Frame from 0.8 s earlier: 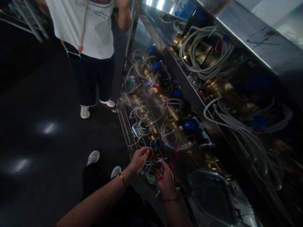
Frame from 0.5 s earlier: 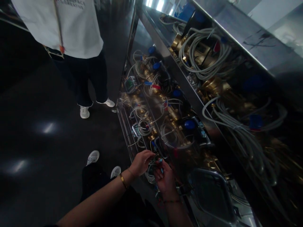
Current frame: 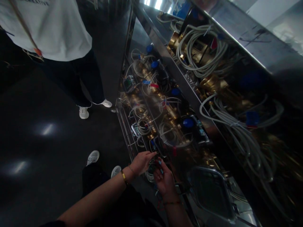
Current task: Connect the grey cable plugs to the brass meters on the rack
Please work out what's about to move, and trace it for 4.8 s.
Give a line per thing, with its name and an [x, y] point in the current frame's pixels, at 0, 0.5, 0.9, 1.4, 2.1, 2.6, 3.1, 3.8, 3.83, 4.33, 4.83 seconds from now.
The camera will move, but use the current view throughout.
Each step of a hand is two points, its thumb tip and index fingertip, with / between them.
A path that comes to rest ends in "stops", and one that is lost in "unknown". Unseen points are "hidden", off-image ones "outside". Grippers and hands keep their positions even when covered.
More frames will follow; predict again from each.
left hand: [150, 160]/[157, 153] [153, 162]/[156, 163] [153, 163]/[155, 164] [157, 161]/[158, 161] [160, 161]/[159, 161] [154, 160]/[155, 162] [155, 161]/[157, 161] stops
right hand: [161, 161]/[159, 160] [164, 162]/[160, 162] [162, 161]/[160, 162] [161, 163]/[160, 164] [161, 165]/[160, 171] [162, 166]/[161, 167] stops

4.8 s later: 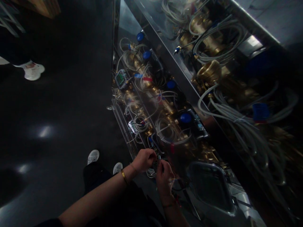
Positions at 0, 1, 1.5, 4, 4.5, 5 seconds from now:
grey cable with small plug: [159, 159] [158, 157] [159, 157] [158, 152] stops
left hand: [154, 158]/[156, 160] [155, 160]/[157, 160] [155, 156]/[157, 155] stops
right hand: [160, 163]/[159, 162] [160, 158]/[157, 159] [161, 161]/[158, 160] [159, 157]/[158, 153] [160, 158]/[159, 152] [160, 154]/[154, 160]

